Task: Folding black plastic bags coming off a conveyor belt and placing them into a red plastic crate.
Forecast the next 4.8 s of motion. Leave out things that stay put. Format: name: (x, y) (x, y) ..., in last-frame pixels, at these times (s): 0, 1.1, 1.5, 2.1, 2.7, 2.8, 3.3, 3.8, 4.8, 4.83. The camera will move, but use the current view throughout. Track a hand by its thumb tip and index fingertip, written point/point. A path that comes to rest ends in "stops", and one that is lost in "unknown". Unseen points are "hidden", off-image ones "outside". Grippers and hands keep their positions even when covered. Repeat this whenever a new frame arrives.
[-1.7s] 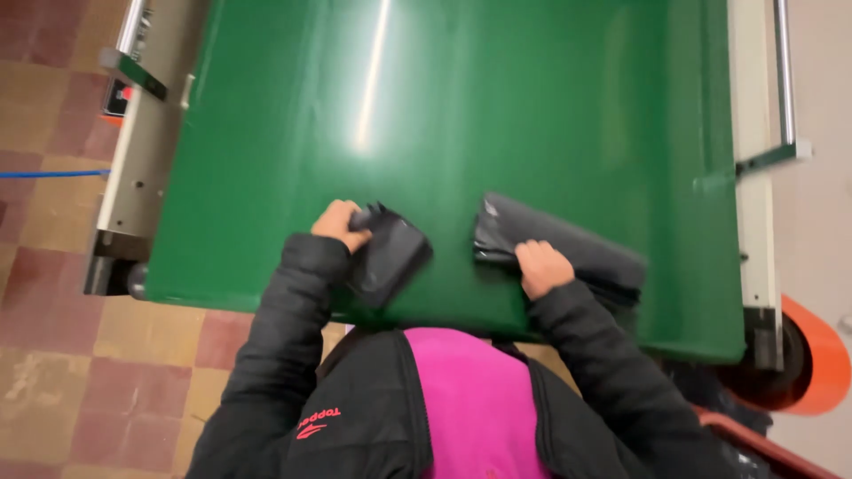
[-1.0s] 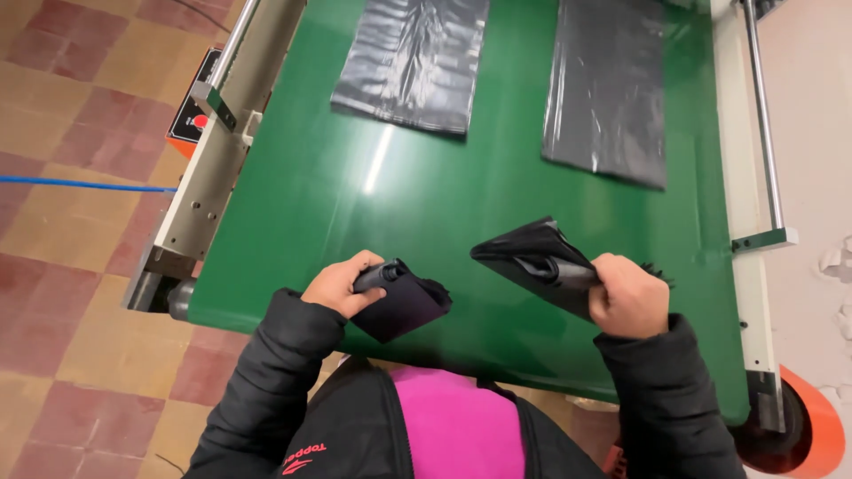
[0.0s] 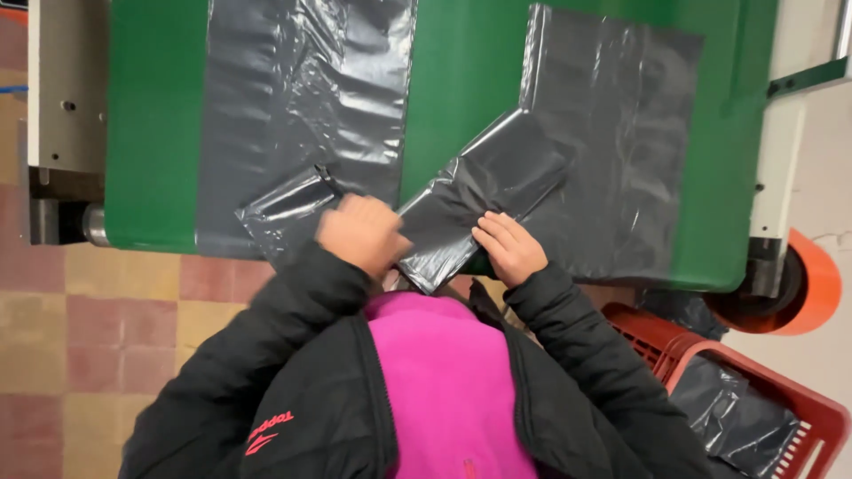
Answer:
black plastic bag bundle: (477, 197) (471, 188) (482, 193) (327, 219) (404, 193) (427, 181) (469, 159) stops
black plastic bag bundle: (306, 113) (306, 113) (306, 113) (306, 113) (306, 113) (306, 113) (306, 113) (255, 258) (300, 104) (297, 108)
left hand: (402, 242)/(389, 226) (432, 184)/(415, 189) (449, 177)/(436, 167) (301, 181)/(285, 158) (382, 190)/(373, 157) (381, 194)/(369, 171) (298, 226)/(286, 204) (216, 289)/(205, 289) outside outside
right hand: (490, 243)/(477, 228) (498, 219)/(487, 209) (512, 214)/(522, 215) (362, 208)/(359, 190) (415, 182)/(425, 146) (460, 162)/(460, 141) (495, 227)/(499, 228) (414, 263)/(419, 242) (390, 26)/outside (385, 30)/outside

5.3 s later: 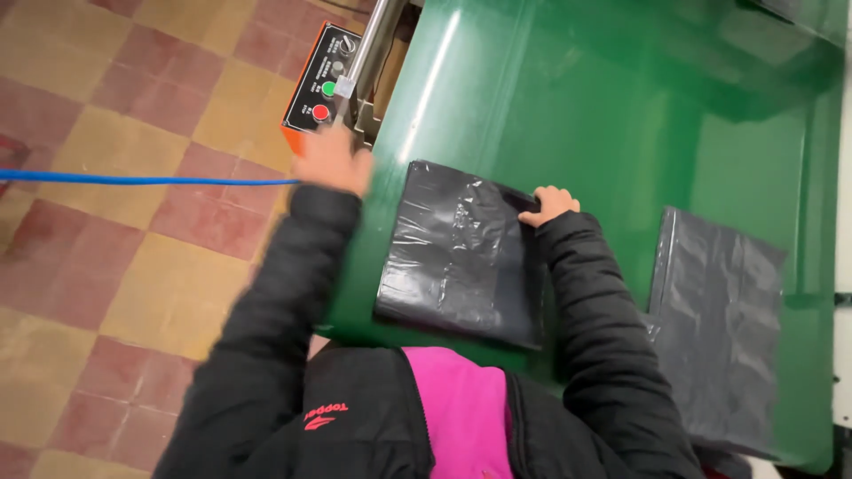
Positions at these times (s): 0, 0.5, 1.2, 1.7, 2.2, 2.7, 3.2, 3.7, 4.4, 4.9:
black plastic bag bundle: (462, 255) (461, 262) (462, 284) (467, 302) (481, 291) (484, 291) (561, 323) (619, 345) (624, 340) (607, 361)
left hand: (378, 163)/(352, 142) (378, 191)/(415, 206) (464, 290)/(474, 255) (402, 324)/(395, 317) (442, 265)/(434, 268) (466, 258)/(458, 248) (514, 300)/(521, 286) (610, 307)/(600, 286) (605, 321)/(593, 295) (586, 333)/(583, 304)
right hand: (521, 217)/(537, 195) (533, 278)/(534, 270) (452, 281)/(472, 243) (442, 339)/(444, 301) (476, 323)/(475, 303) (482, 318)/(480, 302) (548, 358)/(619, 338) (629, 355)/(646, 342) (586, 366)/(598, 350) (566, 393)/(579, 384)

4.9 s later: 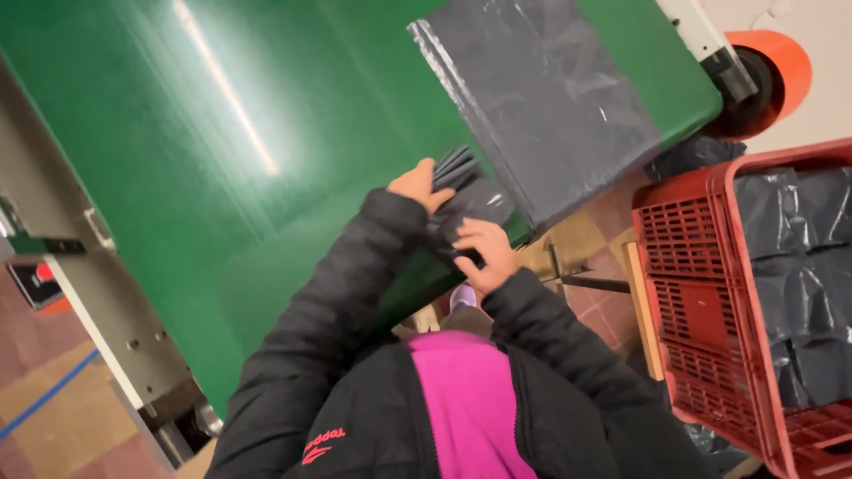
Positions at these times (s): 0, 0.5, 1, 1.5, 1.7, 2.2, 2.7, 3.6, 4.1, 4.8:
black plastic bag bundle: (469, 202) (329, 206) (283, 224) stops
black plastic bag bundle: (535, 104) (535, 104) (572, 133) (556, 164) (499, 130) (499, 123) (509, 113) (470, 213) (461, 211) (442, 207)
left hand: (446, 190)/(426, 168) (319, 191)/(295, 163) (583, 245)/(603, 233) (509, 209)/(509, 189) (435, 110)/(432, 103) (428, 110)/(406, 111) (529, 143)/(516, 116) (445, 203)/(422, 173) (425, 280)/(389, 229) (406, 219)/(406, 221)
right hand: (460, 258)/(461, 244) (599, 223)/(564, 218) (627, 260)/(597, 244) (675, 169)/(670, 141) (587, 99)/(587, 81) (586, 101)/(599, 89) (524, 53)/(531, 15) (472, 225)/(469, 181) (501, 188)/(516, 139) (469, 224)/(456, 221)

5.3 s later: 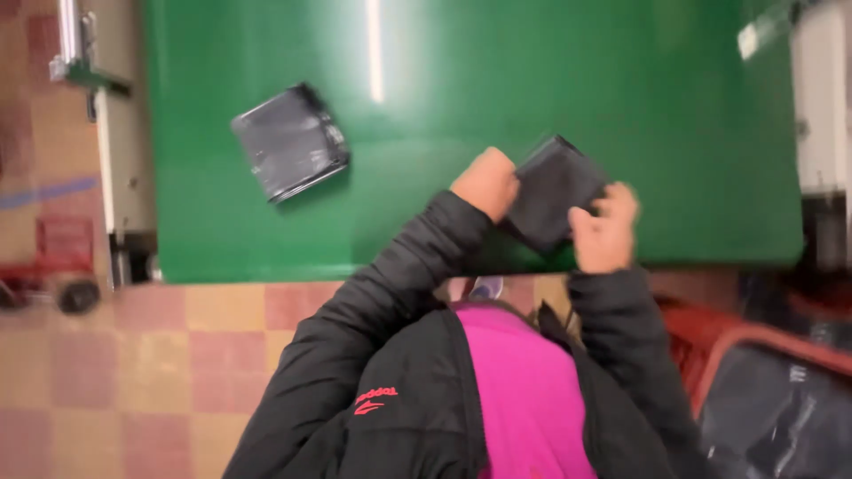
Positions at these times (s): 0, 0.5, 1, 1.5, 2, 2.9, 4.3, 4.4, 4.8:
black plastic bag bundle: (552, 193) (423, 185) (405, 167) (392, 162) (412, 159) (548, 204) outside outside outside
left hand: (512, 176)/(507, 170) (292, 217)/(277, 210) (389, 237)/(382, 235) (397, 171)/(370, 144) (424, 171)/(387, 131) (529, 203)/(565, 172) outside outside outside
right hand: (568, 209)/(588, 193) (447, 171)/(439, 153) (450, 147)/(443, 129) (459, 147)/(454, 130) (452, 154)/(465, 132) (533, 230)/(601, 173) outside outside outside

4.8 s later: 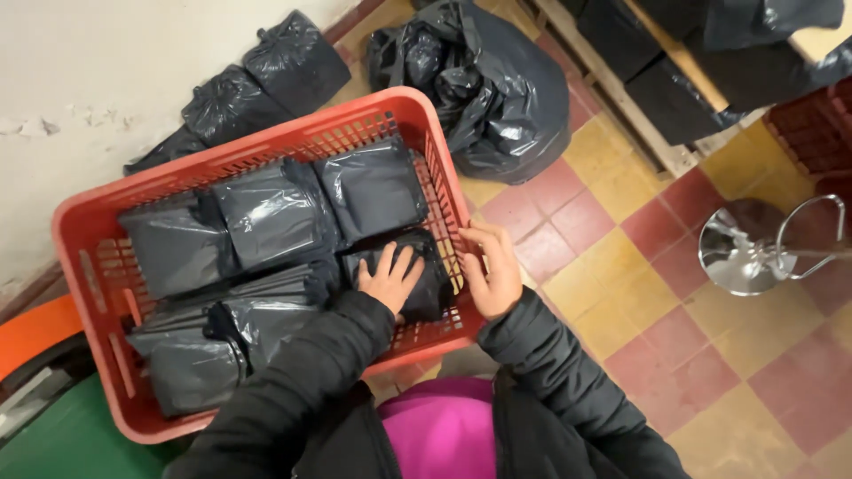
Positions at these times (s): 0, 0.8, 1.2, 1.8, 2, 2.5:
left hand: (397, 315)/(421, 260) outside outside outside outside outside
right hand: (470, 253)/(465, 230) outside outside outside outside outside

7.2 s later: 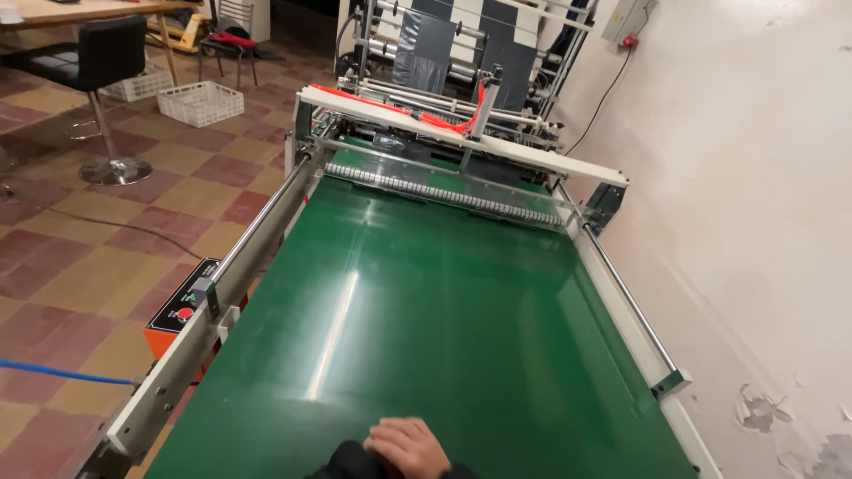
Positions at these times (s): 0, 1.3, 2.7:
black plastic bag bundle: hidden (548, 358) (521, 473)
right hand: (380, 454)/(373, 439) outside (583, 468)/(592, 463)

